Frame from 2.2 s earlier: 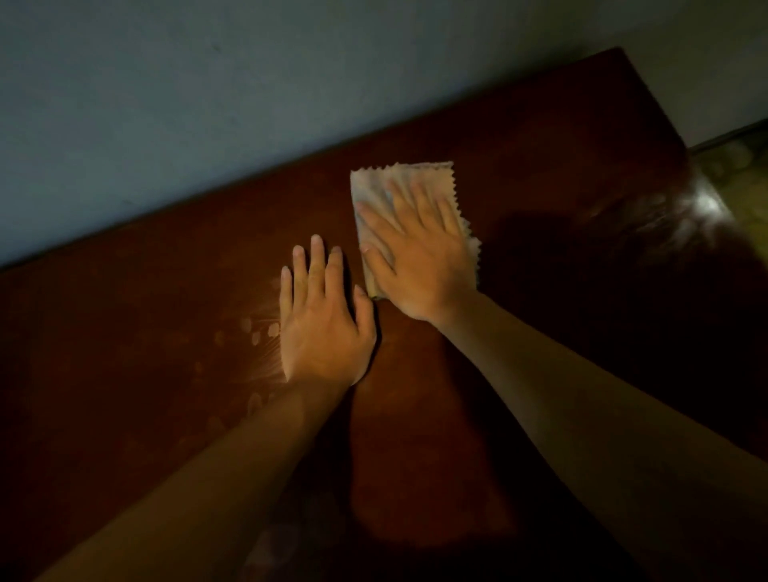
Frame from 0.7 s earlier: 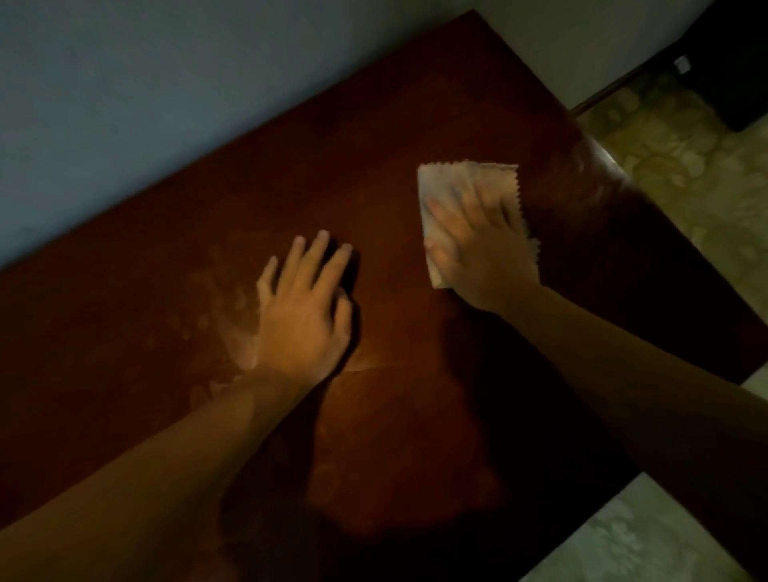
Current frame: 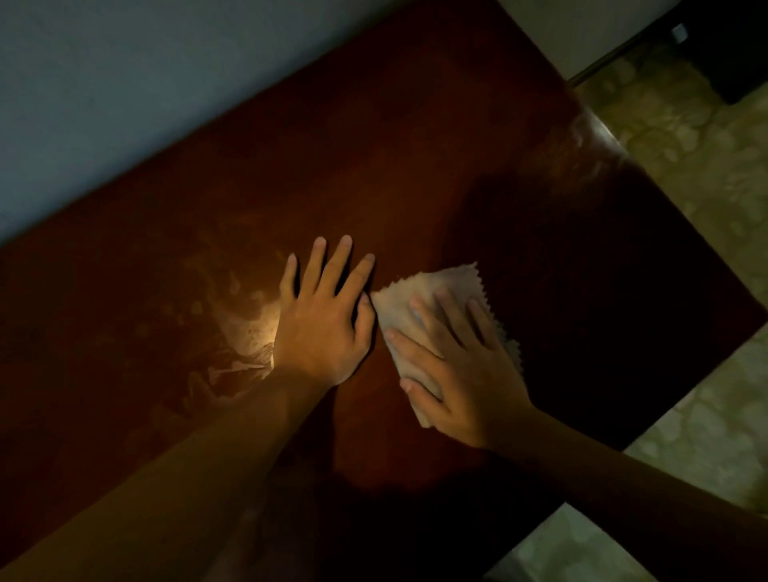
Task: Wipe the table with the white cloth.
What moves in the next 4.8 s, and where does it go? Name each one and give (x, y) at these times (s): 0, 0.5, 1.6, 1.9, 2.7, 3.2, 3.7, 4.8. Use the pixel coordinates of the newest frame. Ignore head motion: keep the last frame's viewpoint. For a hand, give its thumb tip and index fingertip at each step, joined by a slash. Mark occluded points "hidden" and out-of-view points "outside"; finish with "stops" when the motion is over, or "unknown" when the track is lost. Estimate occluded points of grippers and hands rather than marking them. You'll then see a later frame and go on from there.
white cloth with zigzag edges: (444, 342) (514, 240) (596, 312) (605, 308) (559, 419) (678, 327) (619, 377) (622, 347)
left hand: (365, 293)/(364, 255) (364, 292)/(364, 253) (479, 338)/(471, 294) (474, 337)/(467, 295) (494, 338)/(486, 295) (564, 330)/(561, 285) (565, 333)/(559, 285) (565, 333)/(555, 288)
right hand: (406, 377)/(396, 326) (470, 260)/(472, 209) (558, 331)/(551, 282) (560, 328)/(559, 278) (522, 451)/(515, 395) (633, 345)/(634, 293) (591, 408)/(580, 355) (577, 369)/(573, 317)

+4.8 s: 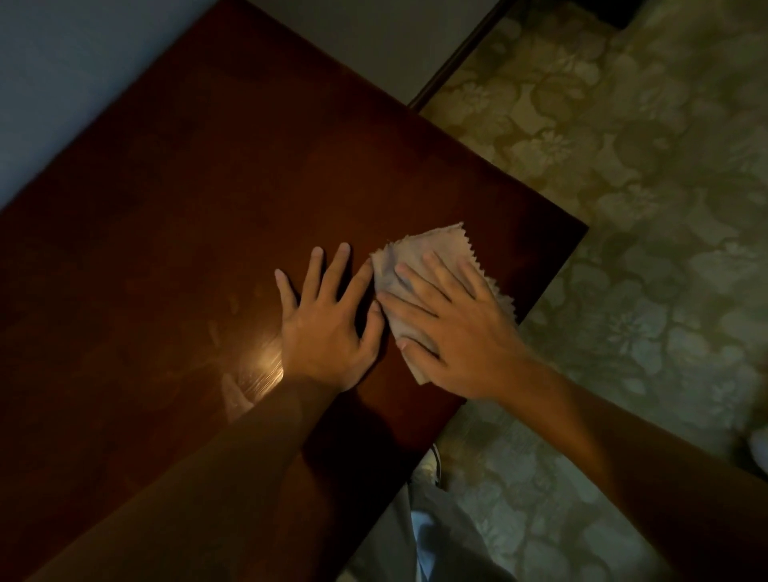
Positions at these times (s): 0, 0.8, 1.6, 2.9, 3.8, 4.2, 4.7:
white cloth with zigzag edges: (442, 300) (464, 201) (365, 202) (360, 145) (254, 183) (251, 155) (318, 102)
left hand: (378, 302)/(366, 261) (376, 305)/(368, 261) (225, 266)/(210, 227) (216, 266)/(206, 227) (218, 263)/(208, 231) stops
right hand: (405, 334)/(390, 284) (423, 225)/(422, 177) (328, 231)/(327, 187) (321, 159)/(330, 124) (217, 214)/(207, 174) (220, 192)/(211, 151) (284, 135)/(278, 94)

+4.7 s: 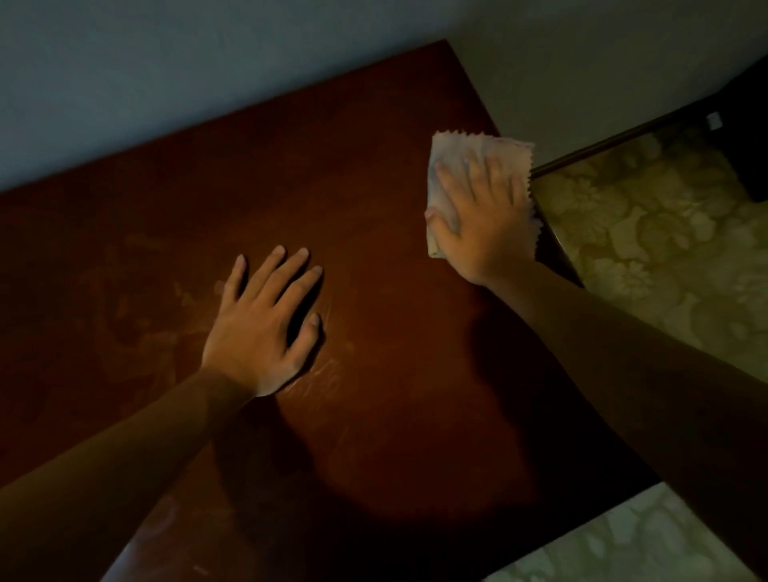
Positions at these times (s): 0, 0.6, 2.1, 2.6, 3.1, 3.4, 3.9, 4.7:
white cloth with zigzag edges: (482, 197) (354, 185) (394, 95) (256, 170) (434, 159) (457, 187) (369, 296) (307, 504)
left hand: (317, 308)/(315, 264) (318, 311)/(316, 264) (318, 313)/(318, 266) (317, 311)/(318, 264) (318, 309)/(317, 263) (318, 308)/(318, 263) (284, 300)/(296, 266) (268, 460)/(279, 433)
right hand: (434, 211)/(446, 166) (311, 205)/(301, 162) (349, 106)/(354, 63) (218, 200)/(199, 157) (394, 179)/(396, 133) (413, 202)/(424, 159) (321, 323)/(329, 268) (249, 553)/(243, 497)

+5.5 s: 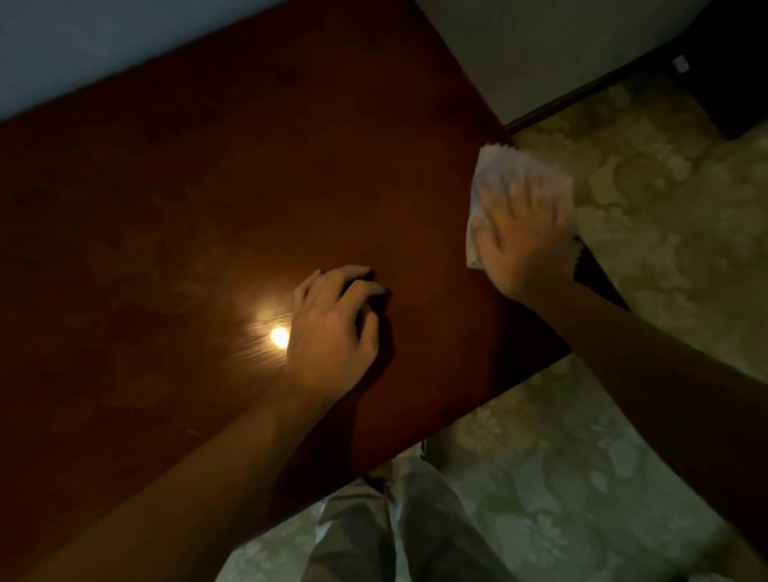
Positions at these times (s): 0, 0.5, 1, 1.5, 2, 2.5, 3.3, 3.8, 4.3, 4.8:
white cloth with zigzag edges: (522, 212) (359, 325) (104, 452) (38, 473) (182, 292) outside (86, 289) (58, 247) outside outside
left hand: (368, 309)/(379, 292) (250, 352)/(262, 329) outside outside outside outside outside outside outside outside
right hand: (483, 221)/(492, 178) (313, 359)/(318, 307) (57, 509)/(53, 440) outside (128, 311)/(158, 256) outside (45, 307)/(54, 261) (23, 269)/(23, 225) outside outside

